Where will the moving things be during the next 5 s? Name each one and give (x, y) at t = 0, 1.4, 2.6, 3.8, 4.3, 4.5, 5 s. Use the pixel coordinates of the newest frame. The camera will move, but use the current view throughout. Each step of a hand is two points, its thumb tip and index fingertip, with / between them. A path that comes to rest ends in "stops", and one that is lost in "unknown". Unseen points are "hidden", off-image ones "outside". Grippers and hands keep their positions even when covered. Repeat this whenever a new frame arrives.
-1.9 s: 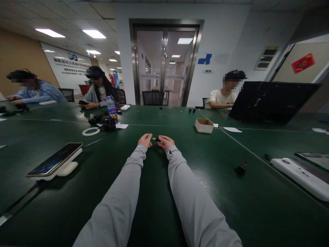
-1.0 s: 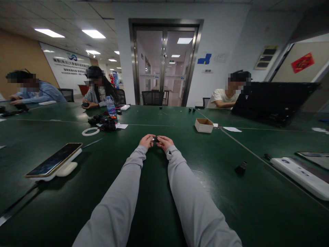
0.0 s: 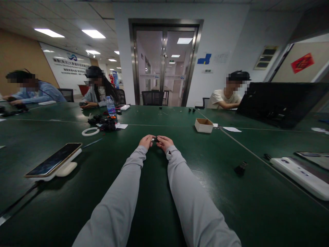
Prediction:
small black plastic component: (155, 140) (156, 139) (154, 140) hidden hidden hidden (58, 183)
small black plastic component: (241, 169) (241, 169) (241, 169) (239, 169) (211, 156) (191, 148) (161, 137)
right hand: (157, 138)/(158, 137) (158, 138)/(159, 136) (154, 141)/(157, 137) (241, 170)/(241, 164) (209, 158)/(209, 155) (189, 152)/(190, 148) (159, 141)/(161, 138)

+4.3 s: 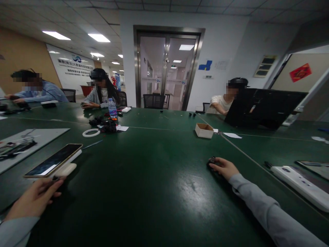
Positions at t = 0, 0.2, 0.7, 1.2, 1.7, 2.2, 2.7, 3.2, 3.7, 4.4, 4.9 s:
small black plastic component: (211, 162) (191, 153) (162, 141) (158, 145) stops
right hand: (209, 164)/(209, 161) (189, 157)/(190, 153) (159, 145)/(161, 141) (158, 145)/(159, 141) (161, 143)/(162, 140) stops

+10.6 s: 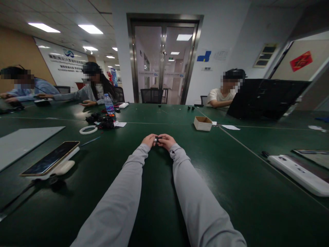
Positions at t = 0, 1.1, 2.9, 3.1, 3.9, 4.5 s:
small black plastic component: (54, 181) (54, 181) hidden (74, 171) (152, 136) (157, 137)
small black plastic component: (157, 139) (157, 139) (235, 165) stops
right hand: (158, 140)/(159, 137) (158, 140)/(160, 136) (236, 164)/(234, 162) (238, 163)/(241, 149) (155, 134)/(154, 133) (158, 138)/(160, 134)

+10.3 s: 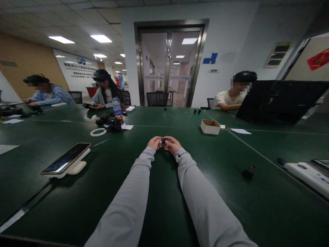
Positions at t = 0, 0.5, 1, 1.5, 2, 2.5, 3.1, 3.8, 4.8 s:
small black plastic component: (162, 143) (162, 142) (163, 142) (162, 142) (163, 142) (163, 142) (163, 141) (163, 141) (111, 157)
left hand: (160, 140)/(163, 138) (160, 139)/(163, 138) (160, 140)/(163, 139) (159, 140)/(163, 140) (160, 141)/(163, 140) (160, 141)/(163, 140) (160, 141)/(163, 139) (162, 139)/(162, 137) (116, 155)/(115, 154)
right hand: (164, 141)/(164, 138) (164, 141)/(164, 138) (164, 142)/(165, 138) (164, 142)/(165, 138) (164, 141)/(165, 138) (164, 142)/(164, 138) (164, 141)/(165, 138) (164, 141)/(166, 139) (188, 157)/(185, 149)

